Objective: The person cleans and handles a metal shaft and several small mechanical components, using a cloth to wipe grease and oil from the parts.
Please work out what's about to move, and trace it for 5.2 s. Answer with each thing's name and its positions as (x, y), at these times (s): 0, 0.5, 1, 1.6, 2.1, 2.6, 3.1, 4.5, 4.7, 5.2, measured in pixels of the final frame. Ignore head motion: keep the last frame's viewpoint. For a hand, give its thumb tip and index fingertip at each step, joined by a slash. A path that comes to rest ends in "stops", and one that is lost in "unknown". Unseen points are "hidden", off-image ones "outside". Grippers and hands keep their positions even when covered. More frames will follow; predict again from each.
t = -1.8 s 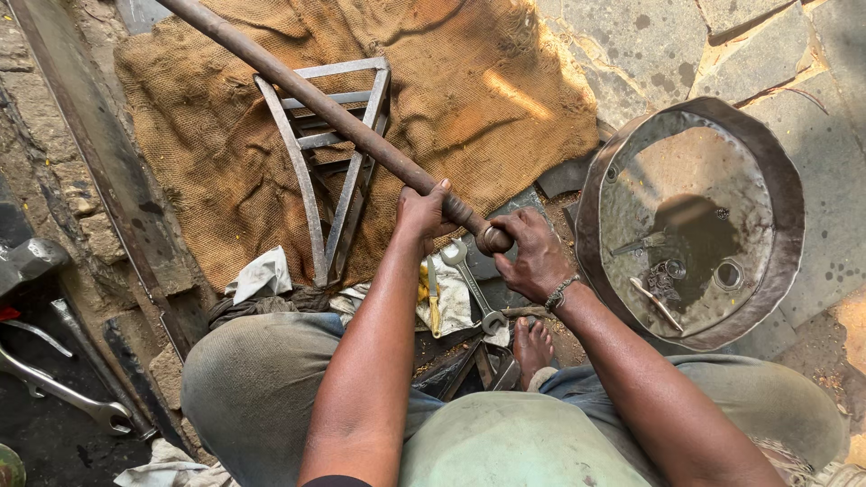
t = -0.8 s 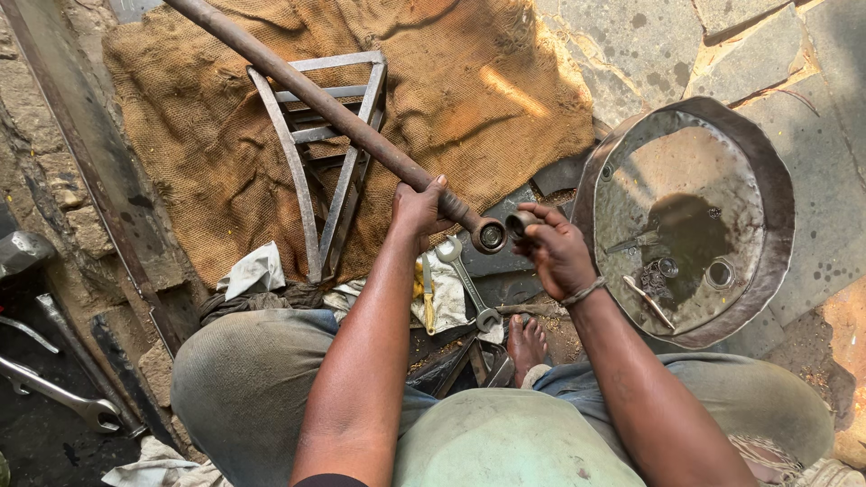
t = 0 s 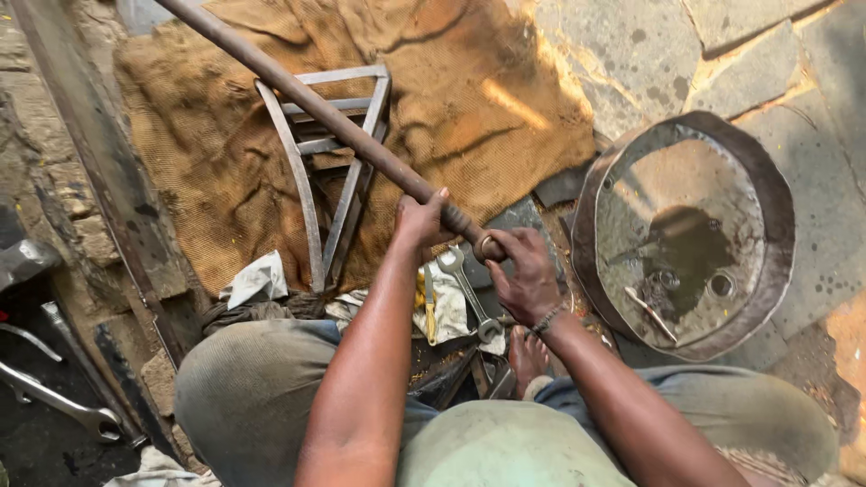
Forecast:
long rusty metal shaft with eye end: (294, 89) (291, 89) (294, 85) (289, 87) (290, 84) (289, 83) (313, 104) stops
small cylindrical metal bearing cup: (494, 249) (493, 249) (505, 243) (497, 247) (523, 238) (527, 237) (538, 236) (473, 285) (466, 269) (457, 250)
left hand: (444, 187)/(430, 193) (445, 187)/(425, 191) (446, 188)/(432, 193) (443, 186)/(429, 193) (444, 186)/(429, 190) (442, 187)/(427, 192) (401, 188)/(392, 203) (439, 266)/(486, 282) (434, 238)/(487, 266) (422, 219)/(475, 244)
right hand: (492, 261)/(493, 226) (494, 260)/(497, 229) (502, 255)/(509, 225) (495, 265)/(501, 234) (519, 249)/(525, 223) (549, 241)/(529, 216) (562, 238)/(526, 218) (664, 235)/(633, 229) (656, 222)/(632, 217) (494, 329)/(491, 323)

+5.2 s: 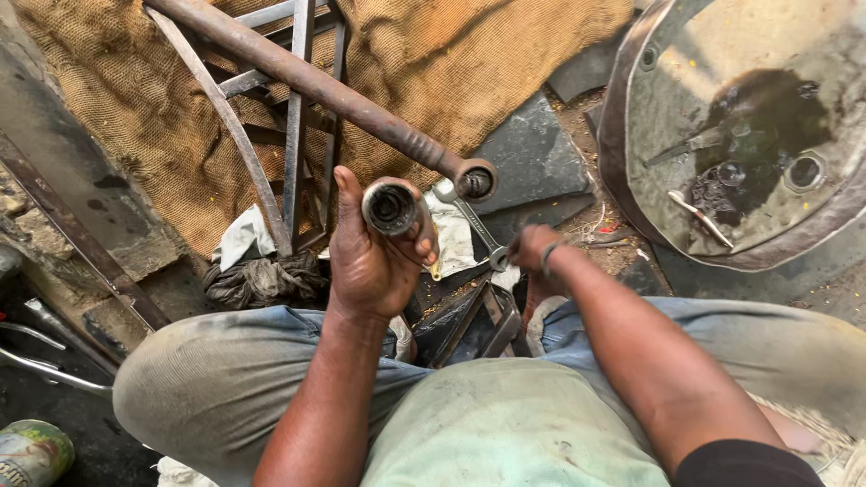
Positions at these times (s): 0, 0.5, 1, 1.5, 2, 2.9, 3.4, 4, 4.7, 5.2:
small cylindrical metal bearing cup: (390, 207) (358, 200) (315, 201) (359, 202) (372, 192) (426, 222) (386, 189) (422, 197) (431, 200) (438, 220)
yellow cloth: (415, 227) (415, 227) (415, 227) (404, 213) (535, 123) (586, 178) (465, 242) (501, 188) stops
greasy grey-brown rag: (595, 239) (595, 239) (595, 239) (595, 239) (595, 239) (595, 239) (595, 239) (595, 239) (535, 236) (547, 187)
left hand: (334, 173)/(412, 196) (301, 182)/(376, 179) (258, 185)/(331, 181) (305, 181)/(373, 186) (317, 171)/(381, 183) (371, 194)/(431, 202) (328, 171)/(393, 175) (371, 168)/(435, 185) (382, 171)/(443, 187) (396, 192)/(444, 203)
right hand: (510, 262)/(508, 255) (504, 260)/(501, 261) (461, 224)/(456, 206) (419, 254)/(413, 223) (561, 131)/(564, 114) (651, 142)/(607, 125) (485, 202)/(469, 204) (558, 186)/(558, 189) (552, 238)/(558, 240) (590, 183)/(595, 173)

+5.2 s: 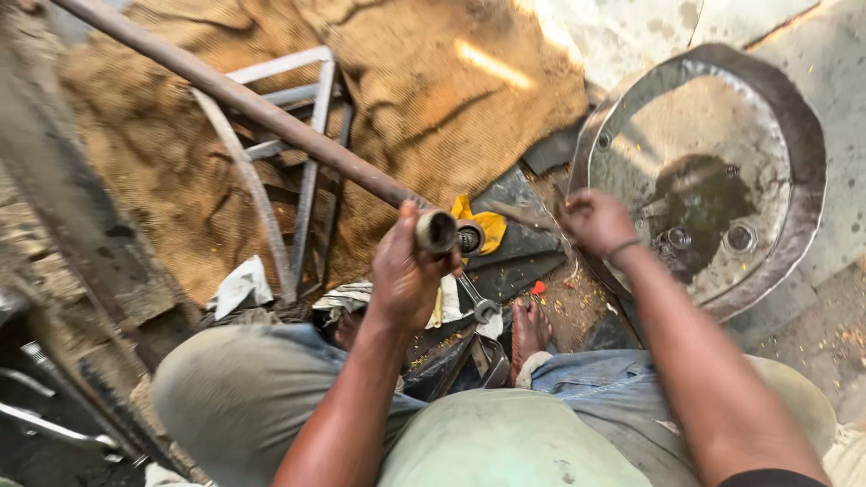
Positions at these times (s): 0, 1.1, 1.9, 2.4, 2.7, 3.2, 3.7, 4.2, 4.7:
small cylindrical metal bearing cup: (436, 231) (471, 266) (467, 273) (481, 279) (466, 271) (467, 292) (483, 271) (466, 276) (472, 287)
greasy grey-brown rag: (525, 216) (509, 279) (480, 338) (503, 354) (462, 384) (468, 328) (549, 352) (473, 348) (477, 349)
left hand: (401, 207)/(441, 217) (439, 225)/(473, 266) (455, 234)/(474, 272) (475, 266)/(465, 275) (441, 239)/(464, 258) (459, 267)/(457, 277) (457, 238)/(486, 254) (442, 239)/(475, 258) (465, 261)/(472, 268)
right hand: (561, 214)/(565, 206) (512, 267)/(513, 248) (480, 305)/(482, 289) (477, 269)/(482, 270) (478, 309)/(477, 288) (463, 294)/(458, 312) (553, 293)/(532, 283) (491, 326)/(486, 305) (492, 318)/(482, 298)

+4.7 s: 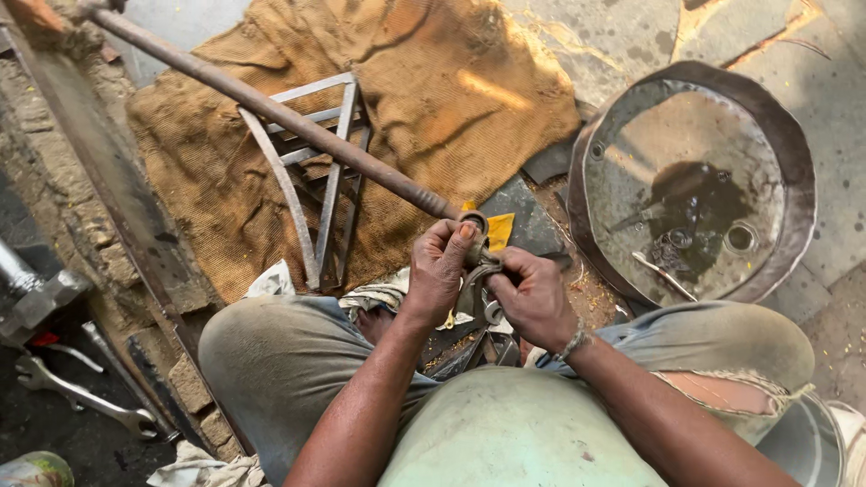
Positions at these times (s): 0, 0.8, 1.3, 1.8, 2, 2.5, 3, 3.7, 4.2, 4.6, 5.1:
small cylindrical metal bearing cup: (475, 250) (480, 224) (491, 233) (489, 252) (500, 249) (492, 232) (486, 246) (491, 262) (480, 256) (470, 241) (469, 246)
greasy grey-brown rag: (478, 281) (549, 270) (521, 247) (506, 270) (513, 276) (560, 250) (541, 240) (506, 275) (493, 273) (513, 262) (531, 273)
left hand: (469, 226)/(475, 236) (451, 212)/(477, 202) (469, 225)/(495, 205) (493, 259)/(493, 233) (505, 264)/(506, 232) (485, 234)/(486, 216) (461, 214)/(491, 246) (483, 226)/(494, 265) (480, 232)/(479, 250) (457, 225)/(478, 222) (454, 219)/(479, 229)
right hand: (492, 275)/(484, 260) (577, 251)/(547, 241) (529, 250)/(534, 236) (502, 274)/(492, 268) (530, 264)/(513, 268) (585, 248)/(568, 253) (628, 245)/(565, 237) (520, 289)/(496, 258) (506, 298)/(488, 250) (540, 283)/(503, 253) (564, 291)/(524, 254)

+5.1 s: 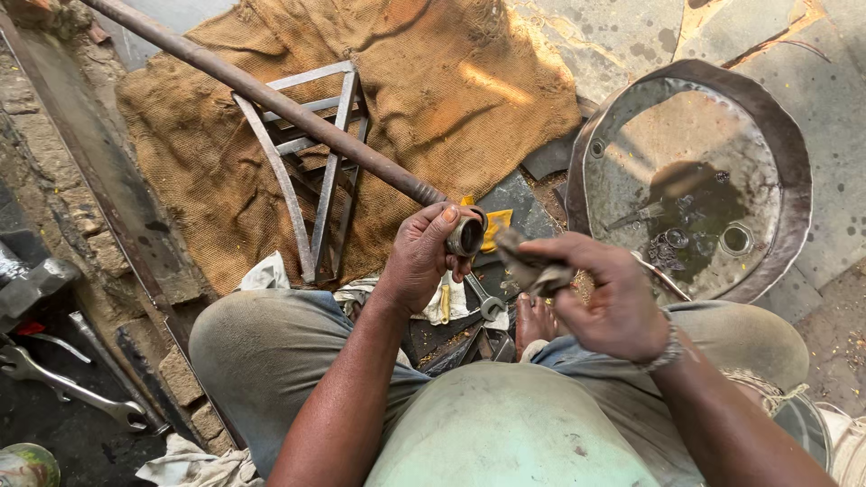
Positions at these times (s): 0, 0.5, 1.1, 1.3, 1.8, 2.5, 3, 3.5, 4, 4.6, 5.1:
small cylindrical metal bearing cup: (465, 237) (470, 254) (453, 226) (460, 228) (464, 245) (471, 243) (479, 247) (473, 243) (472, 223) (469, 253) (465, 251)
greasy grey-brown rag: (529, 265) (532, 272) (536, 279) (539, 271) (530, 266) (536, 251) (517, 278) (501, 301) (534, 266) (518, 243) (525, 240)
left hand: (451, 210)/(476, 220) (468, 229)/(474, 240) (429, 204)/(460, 206) (429, 205)/(465, 206) (441, 211)/(483, 229) (451, 210)/(484, 228) (476, 229)/(486, 240) (478, 245)/(481, 226) (457, 216)/(465, 204) (498, 258)/(490, 252) (491, 262)/(482, 256)
right hand: (562, 283)/(522, 245) (506, 294)/(484, 263) (554, 283)/(527, 243) (561, 268)/(535, 241) (529, 274)/(531, 262) (537, 254)/(534, 243) (495, 271)/(491, 243) (496, 269)/(473, 260) (557, 245)/(534, 231) (545, 241)/(548, 227) (554, 238)/(568, 227)

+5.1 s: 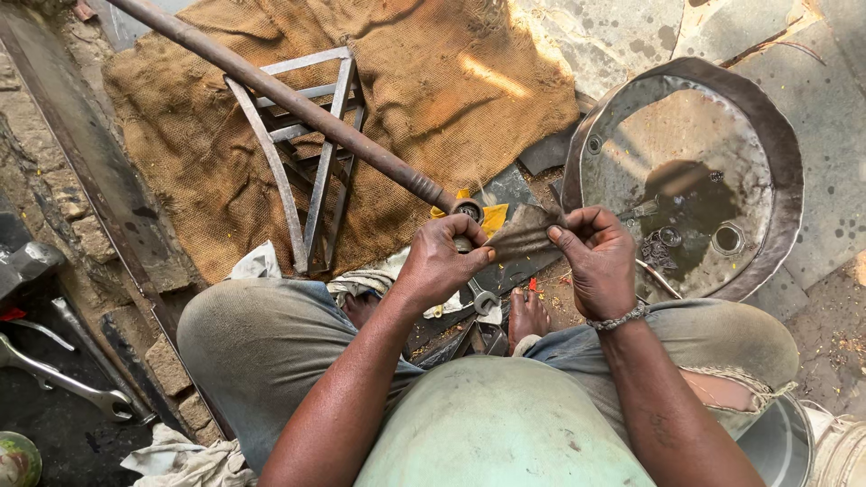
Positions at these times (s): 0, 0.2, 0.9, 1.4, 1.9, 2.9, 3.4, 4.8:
small cylindrical metal bearing cup: (463, 243) (459, 237) hidden hidden hidden hidden (467, 217) (467, 254)
greasy grey-brown rag: (524, 234) (520, 231) (513, 251) (500, 251) (509, 246) (524, 251) (540, 221) (474, 257)
left hand: (489, 255)/(480, 249) (480, 243)/(472, 238) (481, 242)/(470, 235) (489, 253)/(479, 243) (490, 264)/(482, 259) (482, 242)/(480, 246) (448, 205)/(474, 194) (470, 221)/(470, 235)
right hand: (552, 232)/(566, 221) (555, 243)/(579, 229) (548, 270)/(543, 268) (507, 257)/(496, 238) (523, 247)/(536, 247) (551, 236)/(538, 233) (578, 205)/(563, 202) (480, 247)/(484, 245)

